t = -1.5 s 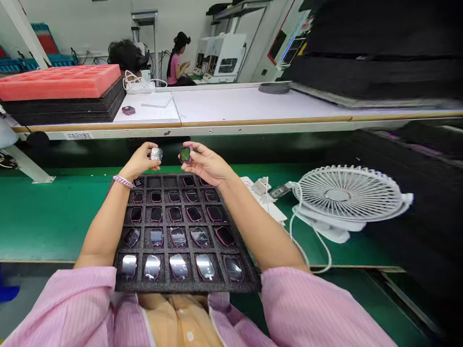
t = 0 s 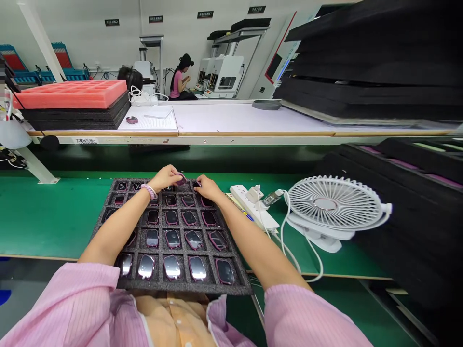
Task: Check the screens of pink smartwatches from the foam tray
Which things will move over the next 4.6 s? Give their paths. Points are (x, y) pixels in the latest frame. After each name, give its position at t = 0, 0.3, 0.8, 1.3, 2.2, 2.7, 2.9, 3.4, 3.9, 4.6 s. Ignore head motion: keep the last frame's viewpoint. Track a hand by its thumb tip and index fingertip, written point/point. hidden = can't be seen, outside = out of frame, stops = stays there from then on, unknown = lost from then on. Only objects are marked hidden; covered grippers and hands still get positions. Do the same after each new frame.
pink smartwatch: (180, 177) (146, 173) (142, 183) (147, 187) stops
pink smartwatch: (196, 184) (176, 178) (156, 190) (161, 188) stops
left hand: (182, 177)/(177, 176) (153, 163)/(148, 169) (147, 186)/(148, 178) (151, 194)/(150, 182) stops
right hand: (196, 187)/(195, 182) (173, 175)/(173, 175) (157, 192)/(156, 183) (164, 191)/(160, 181) stops

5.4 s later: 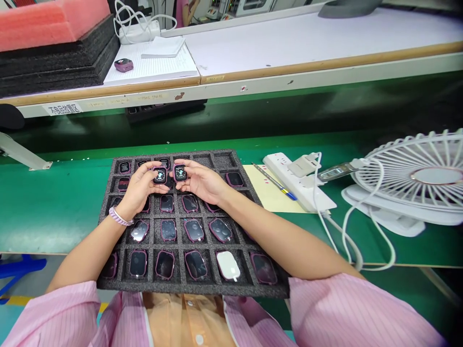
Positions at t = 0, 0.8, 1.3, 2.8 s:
left hand: (158, 173)/(159, 164) (164, 180)/(162, 168) stops
right hand: (180, 170)/(175, 163) (177, 179)/(175, 167) (177, 184)/(174, 167) (176, 181)/(175, 169)

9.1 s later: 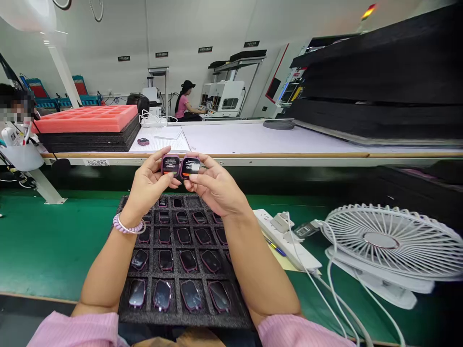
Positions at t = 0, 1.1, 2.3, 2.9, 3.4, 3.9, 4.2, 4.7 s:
pink smartwatch: (171, 166) (174, 168) (168, 127) (161, 123) (160, 160) (163, 162) stops
pink smartwatch: (190, 168) (192, 168) (195, 128) (193, 123) (182, 162) (185, 162) stops
left hand: (177, 174)/(171, 147) (172, 172)/(173, 153) (182, 139)/(168, 107) (179, 135)/(162, 103) (172, 168)/(161, 146) (174, 166)/(164, 149) (170, 168)/(164, 150) (169, 169)/(165, 151)
right hand: (186, 178)/(187, 157) (186, 177)/(187, 158) (191, 143)/(189, 112) (188, 138)/(186, 107) (182, 172)/(179, 149) (182, 172)/(182, 150) (182, 168)/(181, 151) (181, 167)/(182, 152)

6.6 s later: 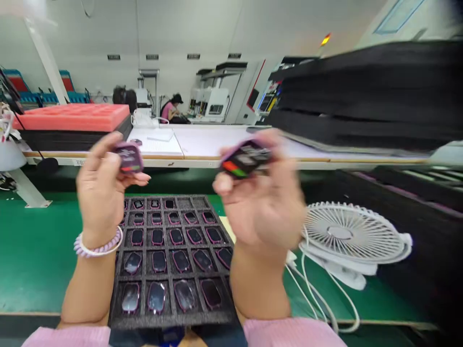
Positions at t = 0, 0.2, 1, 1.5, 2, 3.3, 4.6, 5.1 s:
pink smartwatch: hidden (155, 167) (172, 180) (185, 201) hidden (186, 200) stops
pink smartwatch: (245, 159) (190, 169) (207, 148) (201, 201) hidden hidden hidden hidden
pink smartwatch: (119, 217) (119, 217) (119, 217) (119, 217) (119, 218) (153, 170) stops
pink smartwatch: (138, 219) (138, 219) (138, 219) (138, 219) (138, 219) (173, 168) stops
right hand: (242, 159)/(215, 156) (187, 162)/(187, 156) (201, 160)/(202, 140) (199, 207)/(194, 196) (171, 209)/(165, 202) (174, 168)/(169, 156) stops

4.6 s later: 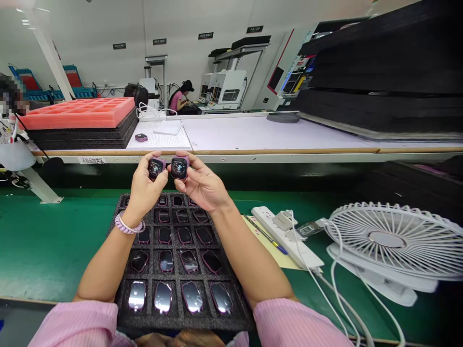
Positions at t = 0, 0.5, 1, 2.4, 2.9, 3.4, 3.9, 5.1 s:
left hand: (165, 171)/(161, 155) (166, 170)/(161, 155) (168, 170)/(163, 155) (163, 163)/(158, 158) (163, 160)/(160, 152) (165, 172)/(160, 158) stops

